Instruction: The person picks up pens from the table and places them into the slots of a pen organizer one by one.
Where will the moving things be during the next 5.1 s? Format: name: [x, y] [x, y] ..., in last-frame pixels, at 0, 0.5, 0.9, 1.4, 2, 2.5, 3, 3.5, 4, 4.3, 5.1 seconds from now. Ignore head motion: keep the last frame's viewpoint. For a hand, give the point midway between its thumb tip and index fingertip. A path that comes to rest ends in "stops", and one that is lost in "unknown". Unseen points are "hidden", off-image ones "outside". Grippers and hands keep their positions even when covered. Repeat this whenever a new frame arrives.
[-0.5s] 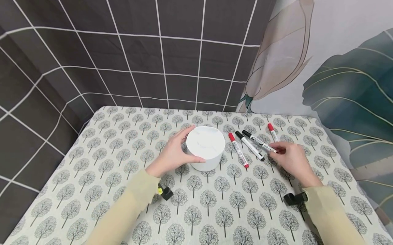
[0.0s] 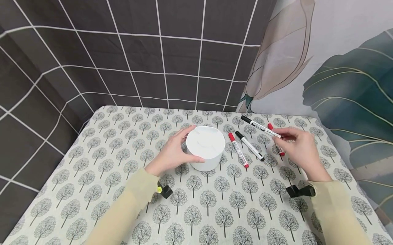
black-capped marker: [262, 128] [255, 118] [247, 120] [235, 125] [221, 134] stops
right hand: [277, 135] [275, 120] [267, 115] [249, 115] [229, 123] [240, 119] [260, 121] [264, 136] [263, 151] [262, 155] [262, 155]

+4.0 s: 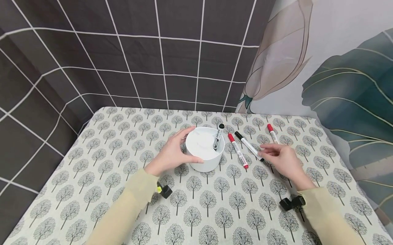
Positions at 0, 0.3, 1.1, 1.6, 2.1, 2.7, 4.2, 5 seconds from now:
black-capped marker: [249, 146] [248, 146] [247, 145] [253, 134] [255, 127] [258, 124] [222, 140] [204, 126]
right hand: [263, 151] [262, 155] [261, 156] [271, 141] [279, 128] [285, 122] [229, 131] [248, 129]

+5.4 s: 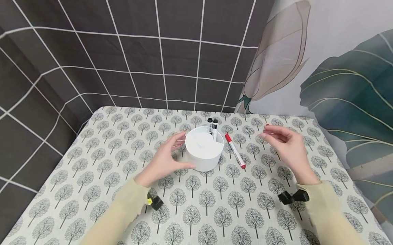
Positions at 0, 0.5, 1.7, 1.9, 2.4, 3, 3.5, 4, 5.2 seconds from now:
red-capped marker: [273, 138] [273, 138] [271, 136] [270, 133] [266, 125] [252, 119] [231, 129] [219, 139] [218, 138]
right hand: [267, 131] [283, 136] [283, 144] [283, 141] [282, 126] [269, 112] [241, 120] [221, 130] [249, 147]

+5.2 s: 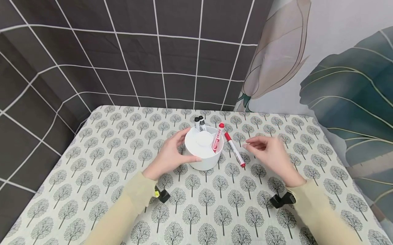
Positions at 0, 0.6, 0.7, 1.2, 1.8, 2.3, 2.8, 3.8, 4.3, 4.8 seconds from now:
red-capped marker: [235, 150] [234, 149] [233, 149] [231, 148] [235, 148] [241, 138] [252, 126] [250, 124] [234, 134] [222, 142]
right hand: [248, 146] [245, 160] [244, 161] [240, 162] [250, 155] [260, 143] [272, 125] [273, 117] [250, 126] [229, 137]

